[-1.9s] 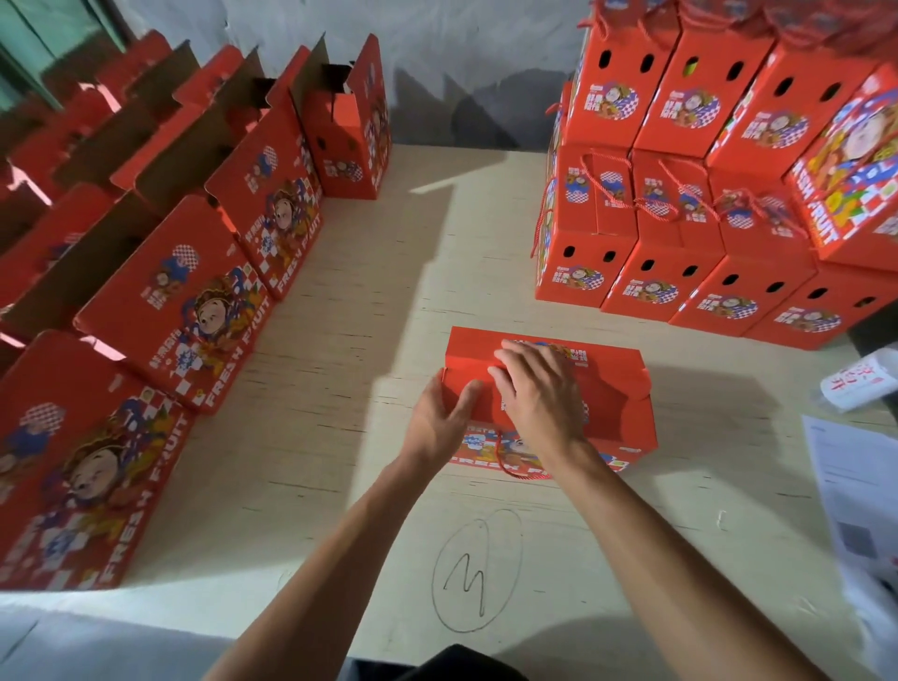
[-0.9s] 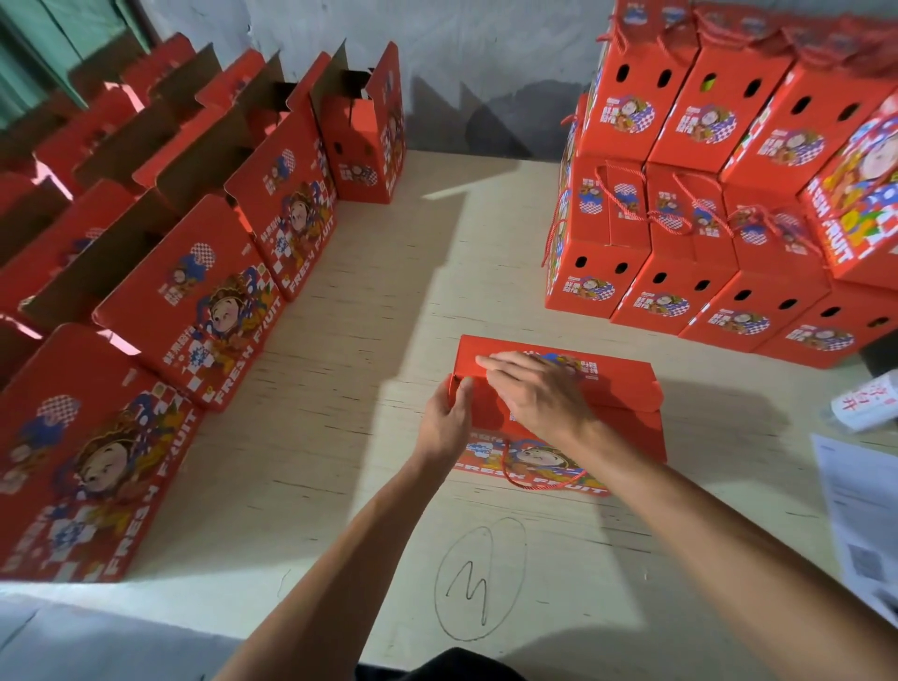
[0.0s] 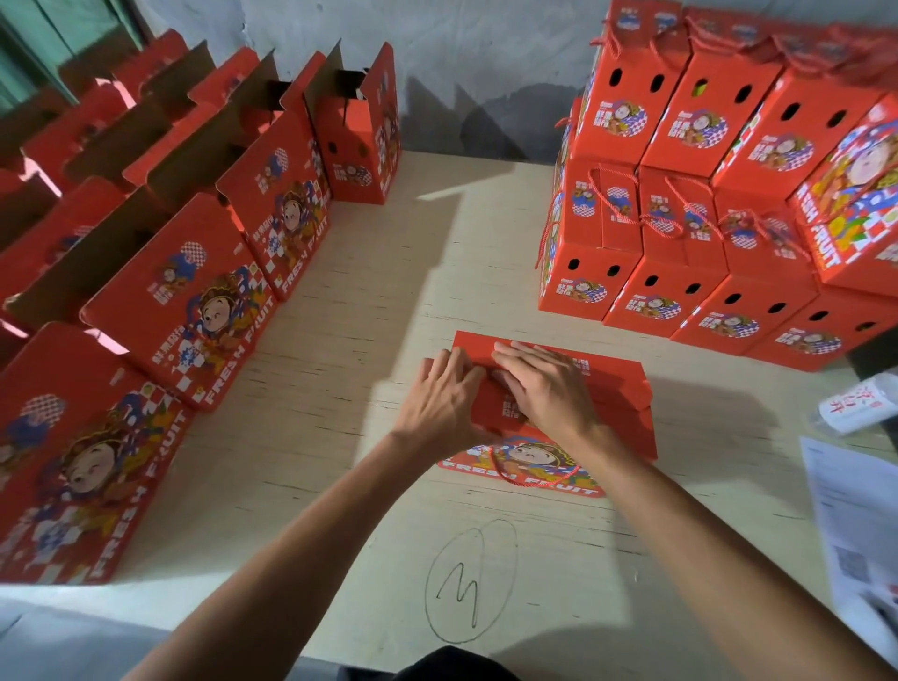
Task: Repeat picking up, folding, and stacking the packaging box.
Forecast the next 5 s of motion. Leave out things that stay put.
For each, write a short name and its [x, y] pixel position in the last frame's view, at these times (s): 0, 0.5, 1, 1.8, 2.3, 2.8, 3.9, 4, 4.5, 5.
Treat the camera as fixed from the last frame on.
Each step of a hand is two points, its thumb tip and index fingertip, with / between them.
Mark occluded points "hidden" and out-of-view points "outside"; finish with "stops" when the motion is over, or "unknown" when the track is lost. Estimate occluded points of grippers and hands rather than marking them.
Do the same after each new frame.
left hand: [507, 437]/[478, 377] [505, 444]/[475, 384] [461, 385]/[468, 392] [468, 389]/[444, 379] [481, 437]/[481, 375] [502, 443]/[490, 360] [447, 370]/[451, 365] [446, 367]/[440, 378] [458, 375]/[450, 373] [497, 373]/[489, 360]
right hand: [509, 371]/[502, 352] [503, 375]/[499, 361] [491, 374]/[503, 366] [496, 377]/[503, 360] [510, 378]/[502, 359] [508, 378]/[502, 360] [504, 373]/[492, 352] [508, 377]/[497, 357] [593, 402]/[595, 371] [568, 392]/[593, 377]

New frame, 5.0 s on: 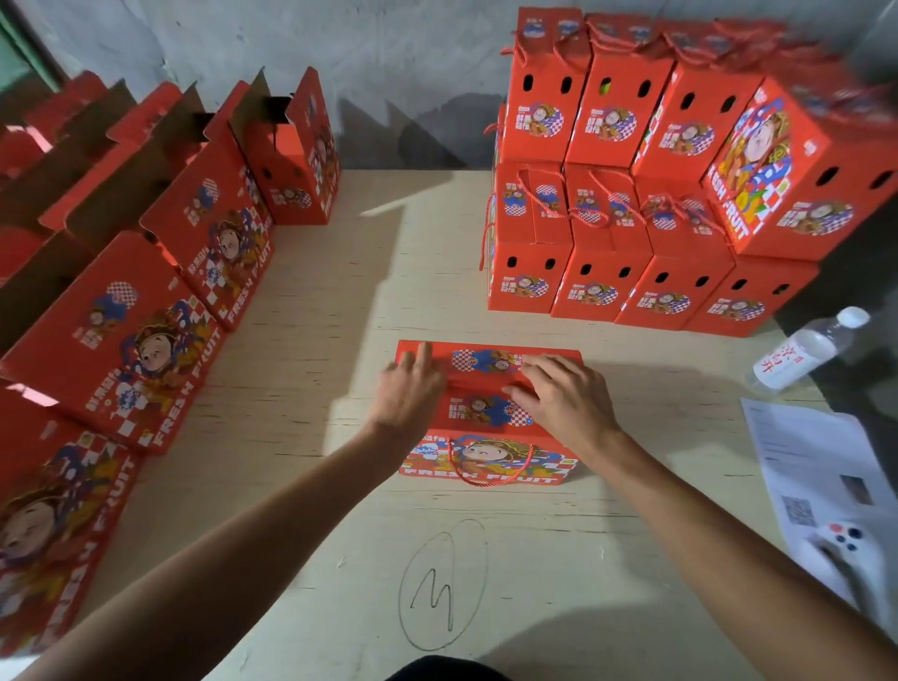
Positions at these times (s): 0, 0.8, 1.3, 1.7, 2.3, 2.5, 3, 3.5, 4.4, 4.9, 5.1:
left hand: [440, 374]/[434, 363] [449, 382]/[434, 382] [554, 388]/[541, 363] [553, 387]/[535, 354] [554, 390]/[576, 355] [542, 392]/[552, 348] [576, 448]/[556, 401] [588, 439]/[561, 394] [446, 382]/[453, 341] [427, 373]/[399, 342] [425, 378]/[423, 374]
right hand: [512, 384]/[534, 367] [565, 387]/[578, 374] [565, 391]/[580, 375] [568, 390]/[573, 384] [576, 394]/[590, 390] [575, 400]/[590, 392] [590, 394]/[593, 390] [580, 388]/[572, 368] [545, 396]/[583, 404] [546, 399]/[576, 424] [546, 396]/[577, 420]

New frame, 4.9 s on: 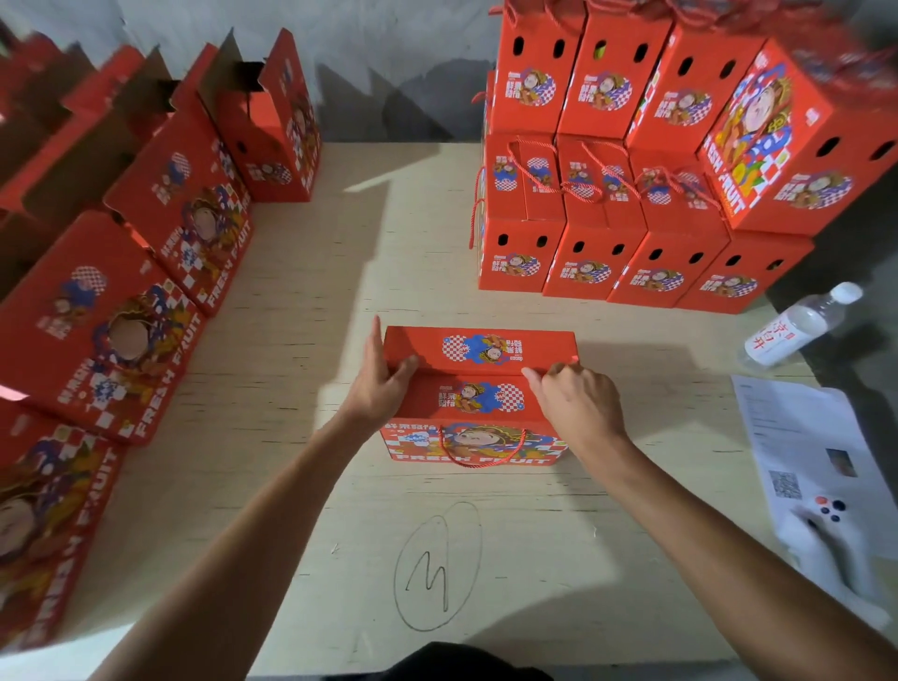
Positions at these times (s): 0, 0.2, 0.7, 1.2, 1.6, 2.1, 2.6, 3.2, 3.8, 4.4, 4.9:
red fruit gift box: [478, 395] [479, 395] [480, 392] [480, 390] [479, 389] [474, 392] [434, 404] [436, 414] [483, 236] [630, 117] [691, 175]
left hand: [416, 358]/[386, 326] [414, 363]/[412, 359] [382, 349]/[407, 368] [391, 352]/[404, 366] [414, 396]/[428, 419] [409, 346]/[416, 364] [406, 328]/[394, 373] [415, 273]/[395, 311] [515, 218]/[444, 90] [687, 71]/outside [760, 135]/[726, 65]
right hand: [538, 383]/[568, 408] [538, 379]/[570, 403] [552, 365]/[583, 364] [591, 371]/[566, 409] [576, 362]/[571, 367] [519, 367]/[562, 404] [464, 424]/[464, 437] [401, 292]/[382, 333] outside outside outside

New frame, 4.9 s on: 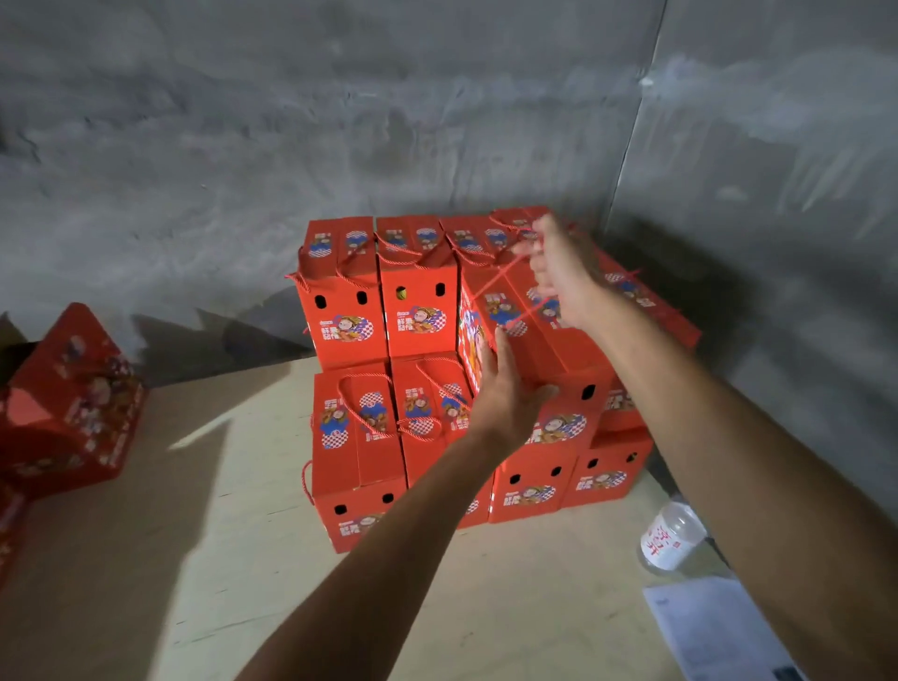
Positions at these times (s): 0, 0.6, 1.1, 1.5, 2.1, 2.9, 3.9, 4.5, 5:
red fruit gift box: [535, 354] [539, 330] stops
red fruit gift box: [67, 407] [67, 407] [67, 407] [67, 407] [54, 409] [137, 452] outside outside outside
left hand: [554, 387]/[501, 325] [458, 415]/[460, 373] outside outside outside [21, 464]/[8, 470] outside outside outside
right hand: [536, 227]/[516, 254] [449, 327]/[475, 331] outside outside [16, 429]/[10, 409] [129, 419]/[129, 435] outside/[342, 653] outside outside

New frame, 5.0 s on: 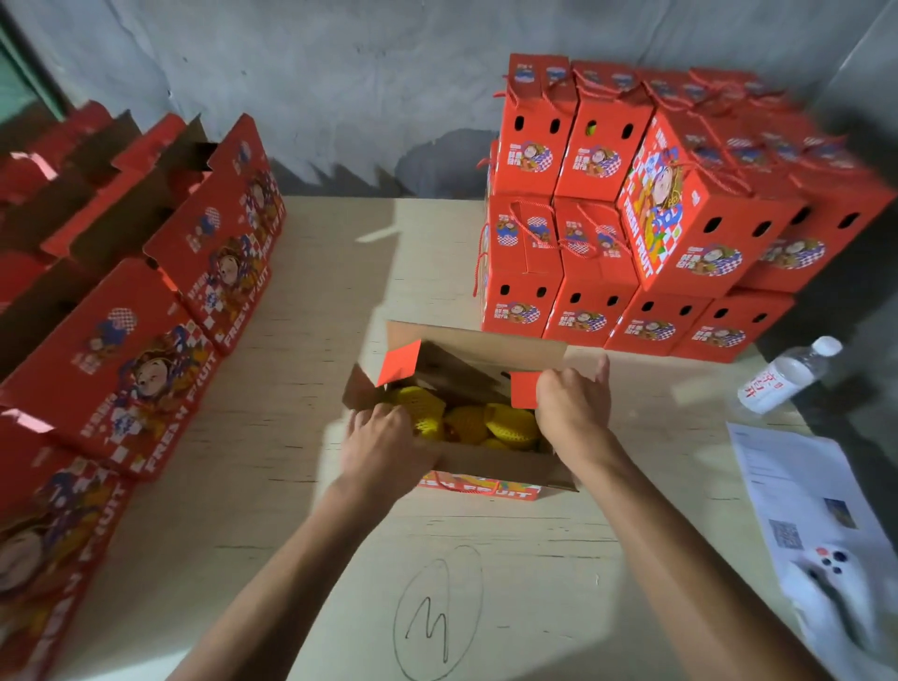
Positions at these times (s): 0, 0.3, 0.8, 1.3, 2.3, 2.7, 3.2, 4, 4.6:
red fruit gift box: [470, 418] [470, 416] [469, 419] [471, 423] [474, 430] [493, 427] [519, 431] [453, 423] [451, 428]
left hand: [442, 447]/[408, 428] [435, 450]/[396, 398] [440, 413]/[396, 371] [390, 401]/[391, 382] [453, 403]/[424, 363] [463, 408]/[426, 374] [437, 412]/[436, 420] [454, 420]/[435, 428] [440, 396]/[425, 430]
right hand: [551, 394]/[547, 399] [549, 413]/[557, 418] [540, 382]/[553, 363] [548, 376]/[556, 368] [528, 407]/[539, 385] [498, 382]/[514, 397] [455, 407]/[483, 392] [446, 456]/[490, 434] [488, 399]/[503, 435]

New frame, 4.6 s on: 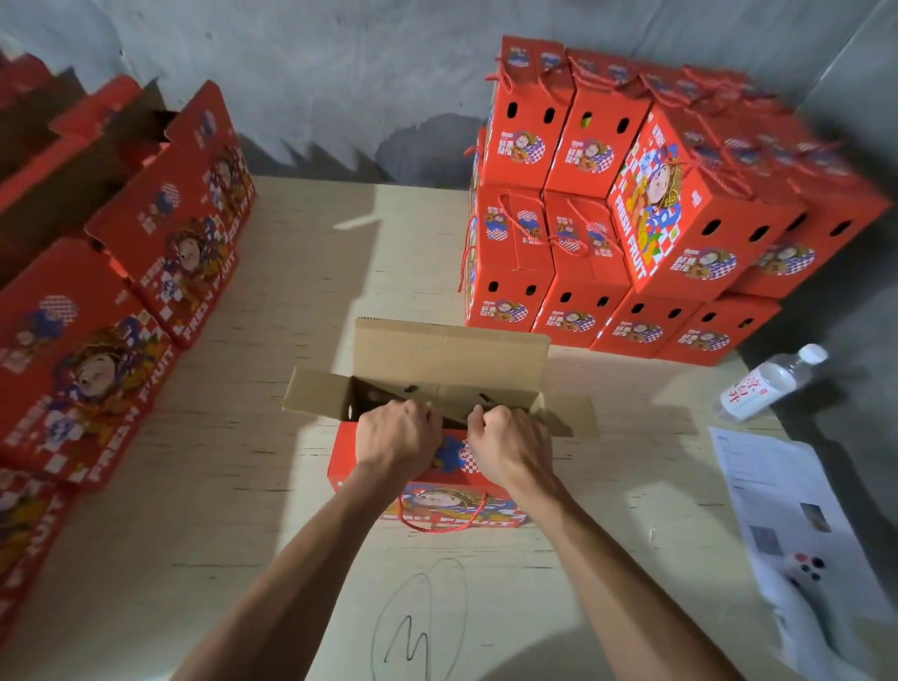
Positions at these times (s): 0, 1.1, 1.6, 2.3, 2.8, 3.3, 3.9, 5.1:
red fruit gift box: [438, 435] [446, 438] [445, 438] [446, 441] [442, 456] [436, 453] stops
left hand: [427, 402]/[411, 438] [401, 401]/[385, 397] [350, 388]/[295, 366] [367, 374]/[365, 365] [391, 382]/[379, 384] [372, 426]/[373, 392] [365, 414]/[357, 406] [447, 445]/[440, 420]
right hand: [479, 406]/[495, 446] [545, 404]/[583, 376] [525, 414]/[521, 400] [531, 411]/[574, 367] [502, 429]/[541, 392] [493, 430]/[529, 395] [489, 426]/[532, 399] [492, 430]/[531, 404]

